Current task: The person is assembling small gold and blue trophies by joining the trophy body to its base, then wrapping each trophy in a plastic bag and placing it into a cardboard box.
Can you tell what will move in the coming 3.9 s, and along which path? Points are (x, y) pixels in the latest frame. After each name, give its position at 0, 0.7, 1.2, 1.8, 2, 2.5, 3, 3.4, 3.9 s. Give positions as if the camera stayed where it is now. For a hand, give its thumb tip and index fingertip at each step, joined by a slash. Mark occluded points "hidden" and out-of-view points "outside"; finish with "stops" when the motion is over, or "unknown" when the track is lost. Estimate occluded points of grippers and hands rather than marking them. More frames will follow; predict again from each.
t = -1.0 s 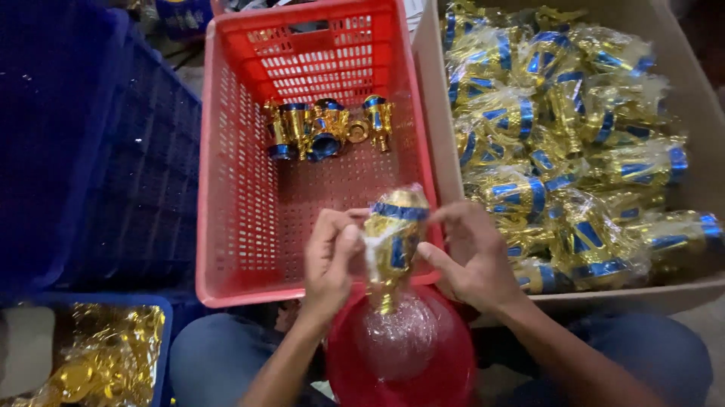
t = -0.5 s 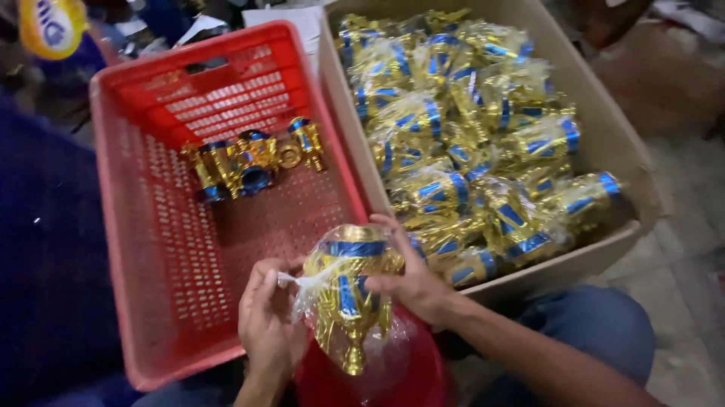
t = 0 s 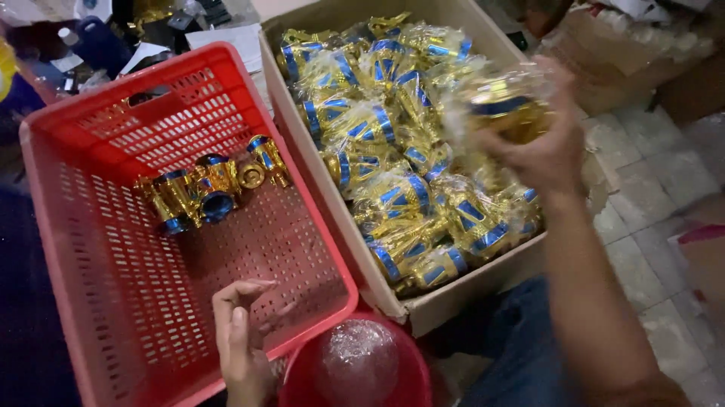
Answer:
gold and blue trophy wrapped in plastic: (506, 111) (565, 128) (529, 134) (525, 156) (516, 160) hidden hidden hidden hidden
clear empty plastic bag: hidden hidden hidden hidden hidden hidden (351, 373) (362, 385) (318, 381)
left hand: (241, 309)/(257, 289) (245, 301)/(265, 283) (234, 301)/(259, 281) (245, 294)/(266, 278) (251, 290)/(272, 279) (164, 318)/(193, 299) (73, 368)/(118, 340) (57, 404)/(124, 351) (288, 337)/(285, 333)
right hand: (476, 134)/(534, 62) (569, 123)/(608, 102) (543, 151)/(568, 102) (529, 143)/(541, 117) (518, 149)/(533, 124) (418, 289)/(408, 284) (345, 354)/(337, 335) (347, 361)/(351, 345) (314, 339)/(335, 323)

